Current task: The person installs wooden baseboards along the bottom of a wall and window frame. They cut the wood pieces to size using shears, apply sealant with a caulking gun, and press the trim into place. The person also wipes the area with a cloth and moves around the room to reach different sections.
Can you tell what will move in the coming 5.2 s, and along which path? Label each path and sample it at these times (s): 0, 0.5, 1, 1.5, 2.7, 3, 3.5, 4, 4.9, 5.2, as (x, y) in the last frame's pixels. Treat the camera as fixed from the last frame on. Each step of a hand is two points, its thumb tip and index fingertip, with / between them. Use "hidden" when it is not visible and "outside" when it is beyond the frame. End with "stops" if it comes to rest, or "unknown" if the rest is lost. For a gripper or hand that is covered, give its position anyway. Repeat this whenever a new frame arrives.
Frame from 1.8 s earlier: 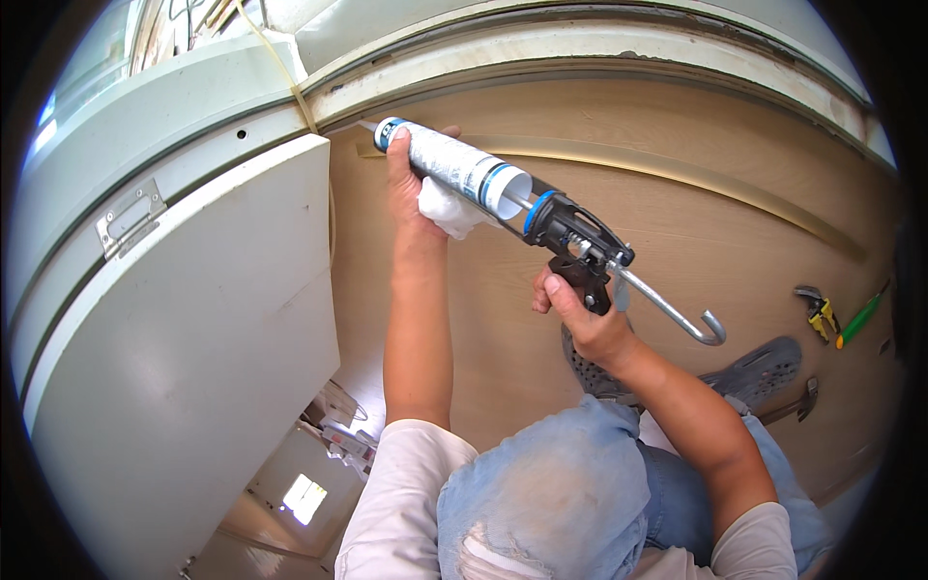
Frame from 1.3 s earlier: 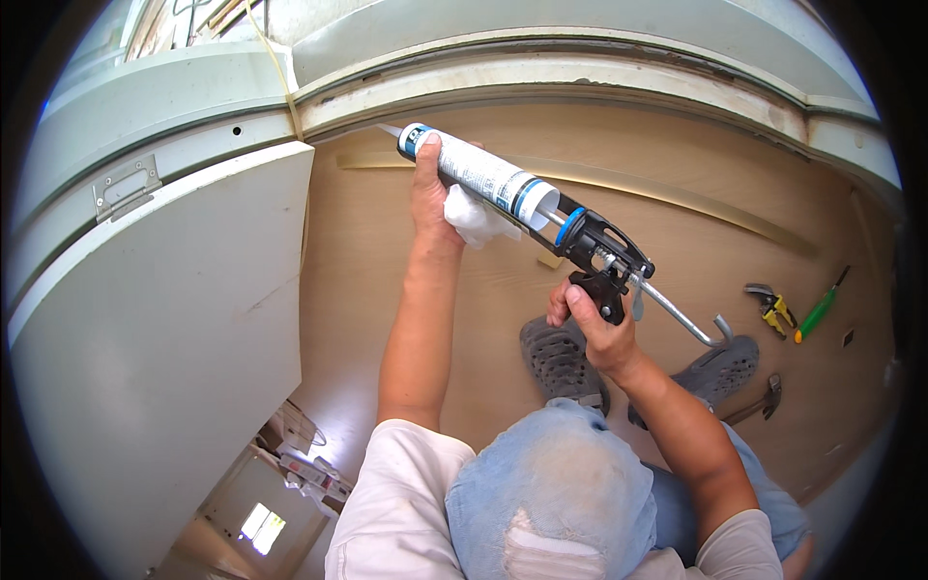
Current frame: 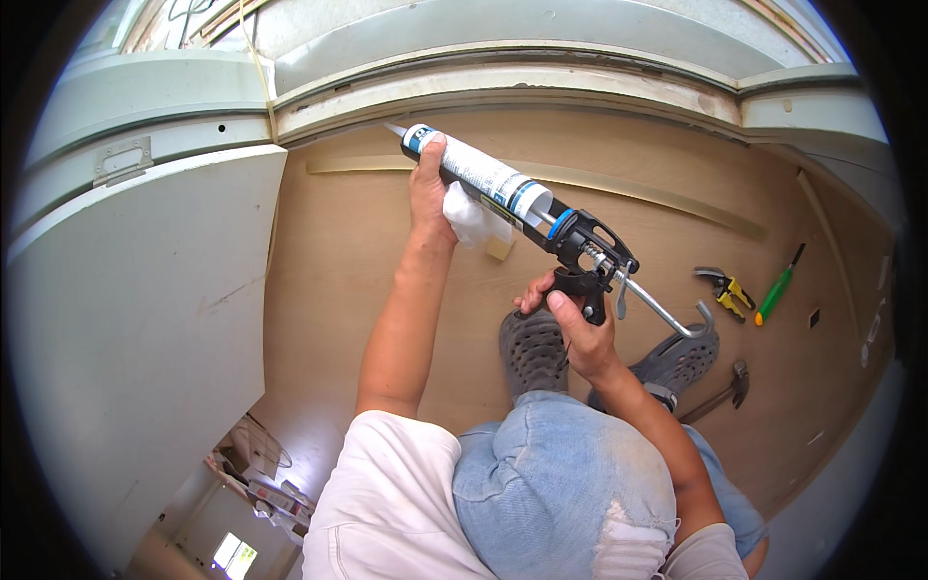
caulking gun with sealant tube: (528, 204) (570, 212) (644, 231) (708, 266) (773, 309) (781, 311) (804, 315) (806, 357) (756, 382) (772, 348)
crumpled white cloth: (473, 217) (513, 223) (582, 233) (641, 254) (726, 278) (735, 280) (742, 278) (744, 353) (515, 206) (517, 190)
long wooden trim strip: (558, 174) (558, 174) (558, 174) (558, 174) (558, 174) (558, 174) (558, 174) (558, 174) (607, 182) (579, 172)
left hand: (436, 139)/(456, 146) (477, 139)/(500, 147) (559, 145)/(574, 156) (647, 167)/(646, 180) (759, 218)/(750, 222) (768, 224)/(760, 229) (783, 228)/(769, 239) (785, 293)/(773, 310) (582, 190)/(582, 174) (579, 189)/(577, 191)
right hand: (556, 298)/(541, 285) (604, 304)/(588, 303) (668, 326)/(652, 325) (704, 353)/(687, 351) (741, 374)/(726, 371) (750, 375)/(734, 371) (785, 407)/(766, 371) (810, 446)/(784, 437) (747, 377)/(767, 365) (780, 311)/(792, 302)

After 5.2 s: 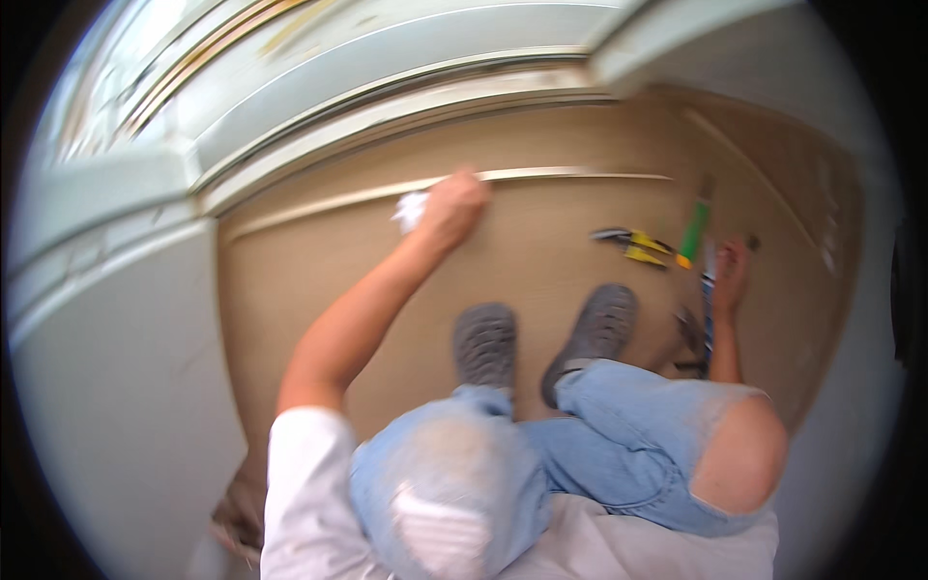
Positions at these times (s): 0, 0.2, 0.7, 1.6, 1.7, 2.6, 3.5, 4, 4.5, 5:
crumpled white cloth: (410, 210) (424, 201) (391, 212) (348, 248) (348, 247) (346, 246) (331, 252) (328, 244) (325, 236) (322, 227)
long wooden trim strip: (457, 178) (469, 166) (464, 170) (447, 160) (446, 155) (443, 138) (447, 132) (444, 129) (435, 128) (435, 127)
left hand: (467, 194)/(466, 196) (484, 179)/(485, 175) (452, 175)/(452, 159) (326, 204)/(292, 187) (325, 204)/(292, 184) (323, 206)/(307, 176) (315, 212)/(309, 166) (349, 195)/(363, 150) (354, 189)/(377, 141) (358, 181)/(387, 141)
right hand: (720, 253)/(732, 241) (679, 197)/(674, 187) (653, 166)/(648, 158) (613, 150)/(603, 143) (612, 143)/(602, 136) (588, 116)/(582, 125) (576, 151)/(591, 128) (579, 149)/(593, 125) (567, 146)/(571, 122) (486, 171)/(487, 141)

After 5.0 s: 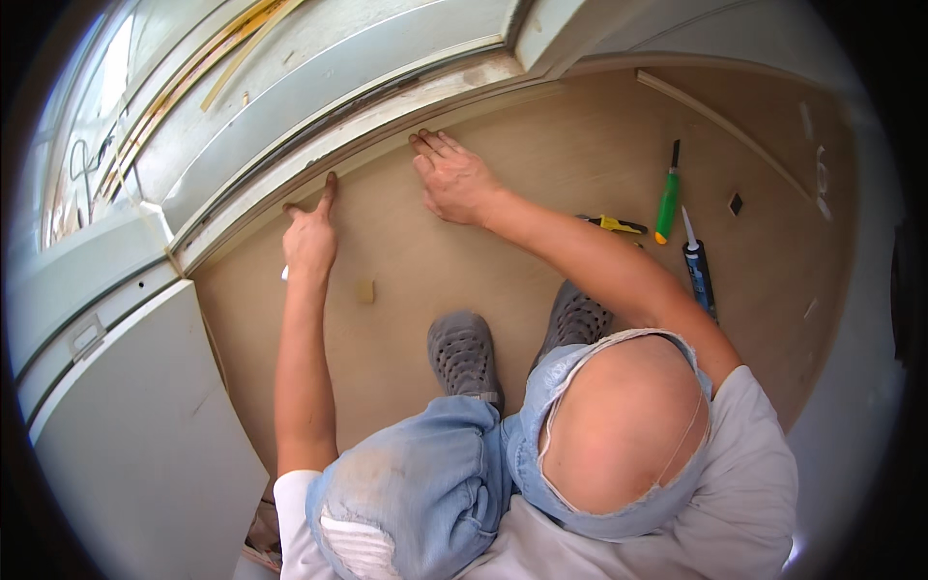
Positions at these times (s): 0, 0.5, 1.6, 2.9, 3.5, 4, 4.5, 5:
caulking gun with sealant tube: (703, 290) (703, 290) hidden hidden hidden (707, 294) (718, 293) (674, 336)
crumpled white cloth: (286, 273) (283, 285) (243, 324) (271, 300) (346, 244) (426, 259) (531, 228) (620, 225)
long wooden trim strip: (374, 149) (381, 147) (347, 175) (353, 166) (351, 159) (379, 146) stops
left hand: (310, 221)/(329, 176) (306, 229)/(319, 190) (216, 297)/(198, 284) (278, 248)/(272, 215) (382, 184)/(379, 151) (410, 182)/(439, 181) (539, 183)/(560, 187) (627, 188)/(639, 190)
right hand: (427, 187)/(421, 156) (513, 157)/(524, 126) (538, 146)/(534, 113) (527, 146)/(531, 122) (532, 150)/(532, 121) (676, 260)/(703, 243) (705, 291)/(728, 271) (651, 340)/(675, 297)

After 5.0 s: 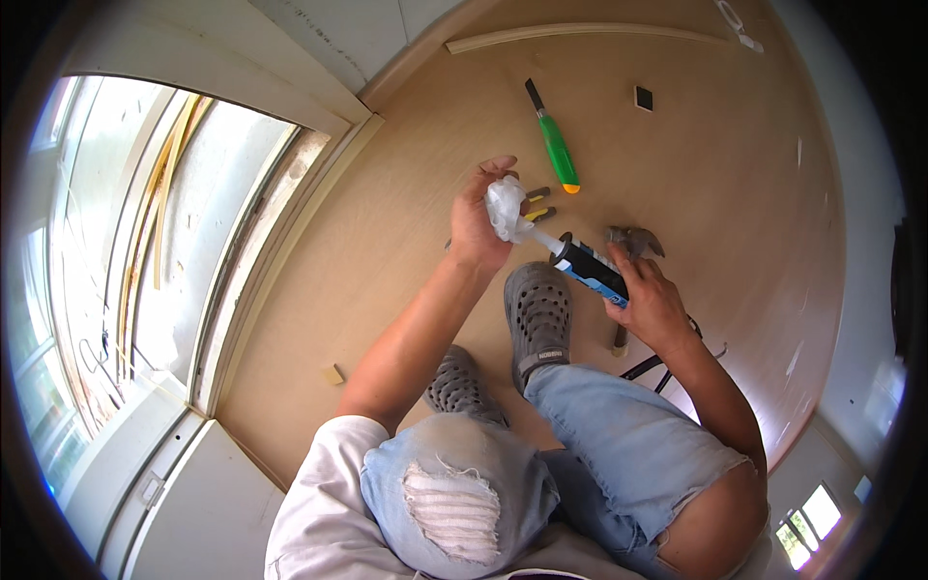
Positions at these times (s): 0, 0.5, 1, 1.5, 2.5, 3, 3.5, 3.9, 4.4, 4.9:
caulking gun with sealant tube: (621, 293) (627, 239) (587, 198) (564, 154) (549, 129) (565, 145) (601, 194) (594, 237) (589, 170) (547, 123)
crumpled white cloth: (506, 209) (395, 212) (529, 216) (483, 178) (470, 160) (491, 190) (444, 230) (387, 193) (447, 205) (442, 148)
left hand: (490, 170)/(508, 163) (389, 170)/(409, 164) (521, 150)/(535, 168) (462, 116)/(479, 133) (441, 101)/(467, 117) (461, 127)/(488, 146) (418, 175)/(448, 178) (369, 159)/(381, 160) (435, 147)/(457, 148) (418, 95)/(439, 105)
right hand: (616, 299)/(616, 243) (612, 246)/(604, 181) (669, 250)/(694, 221) (678, 214)/(625, 210) (655, 172)/(613, 186) (724, 190)/(641, 189) (694, 285)/(660, 260) (685, 309)/(661, 279) (689, 267)/(653, 236) (656, 204)/(614, 188)

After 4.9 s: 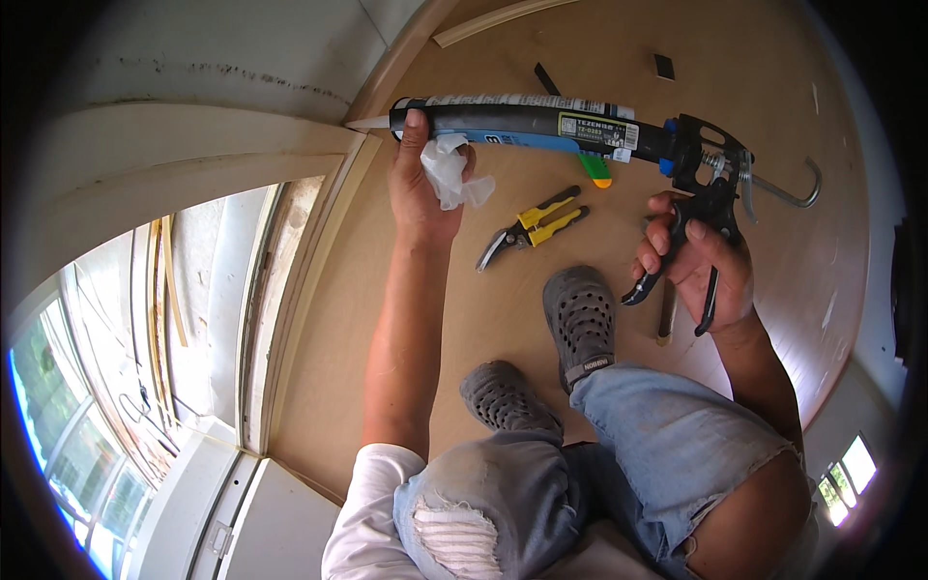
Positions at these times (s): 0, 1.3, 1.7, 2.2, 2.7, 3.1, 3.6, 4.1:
caulking gun with sealant tube: (573, 130) (570, 163) (566, 166) (557, 170) (557, 167) (526, 221) (481, 282) (470, 290)
crumpled white cloth: (452, 171) (457, 189) (454, 192) (452, 191) (455, 192) (430, 292) (433, 354) (437, 363)
left hand: (411, 114)/(439, 120) (418, 135)/(446, 128) (419, 139)/(448, 131) (422, 139)/(442, 138) (421, 144)/(446, 143) (387, 247)/(417, 248) (395, 321)/(416, 316) (400, 330)/(416, 323)
right hand: (706, 223)/(656, 200) (680, 260)/(645, 231) (669, 263)/(639, 235) (648, 261)/(624, 236) (659, 254)/(621, 227) (671, 208)/(612, 248) (416, 194)/(425, 132) (353, 196)/(375, 139)

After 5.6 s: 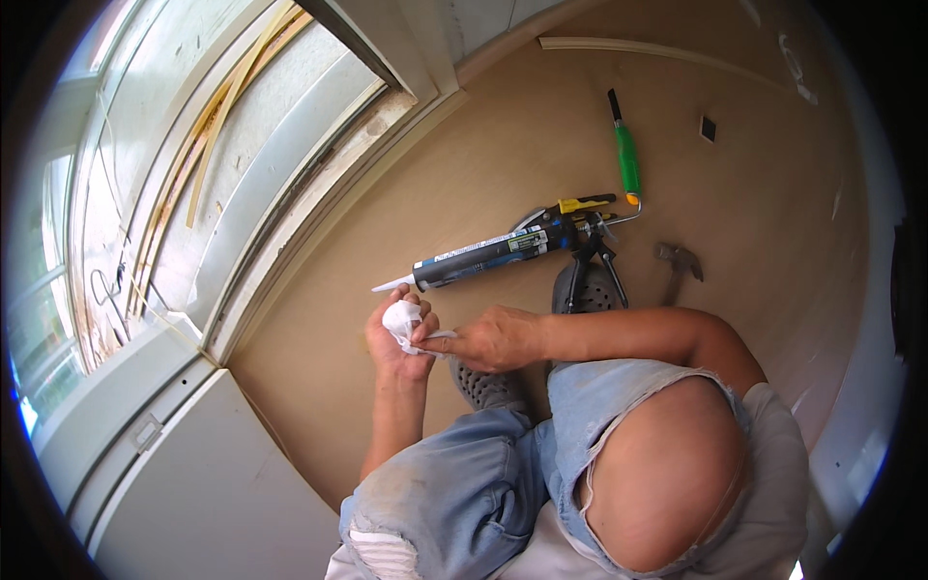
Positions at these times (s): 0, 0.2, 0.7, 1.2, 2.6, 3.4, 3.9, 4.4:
caulking gun with sealant tube: (515, 248) (515, 248) (515, 248) (515, 248) (445, 248) (311, 346) (280, 395) (272, 400)
crumpled white cloth: (406, 326) (371, 325) (387, 321) (389, 301) (323, 387) (300, 374) (272, 382) (267, 381)
left hand: (393, 288)/(403, 288) (343, 294)/(352, 295) (358, 286)/(369, 277) (361, 278)/(369, 275) (295, 352)/(319, 342) (258, 346)/(274, 336) (242, 372)/(245, 348) (238, 372)/(239, 345)
right hand: (467, 356)/(417, 343) (488, 337)/(441, 339) (457, 131)/(482, 94) (433, 287)/(395, 266) (484, 241)/(392, 223) (458, 384)/(458, 284) (339, 415)/(308, 403) (313, 405)/(293, 398)

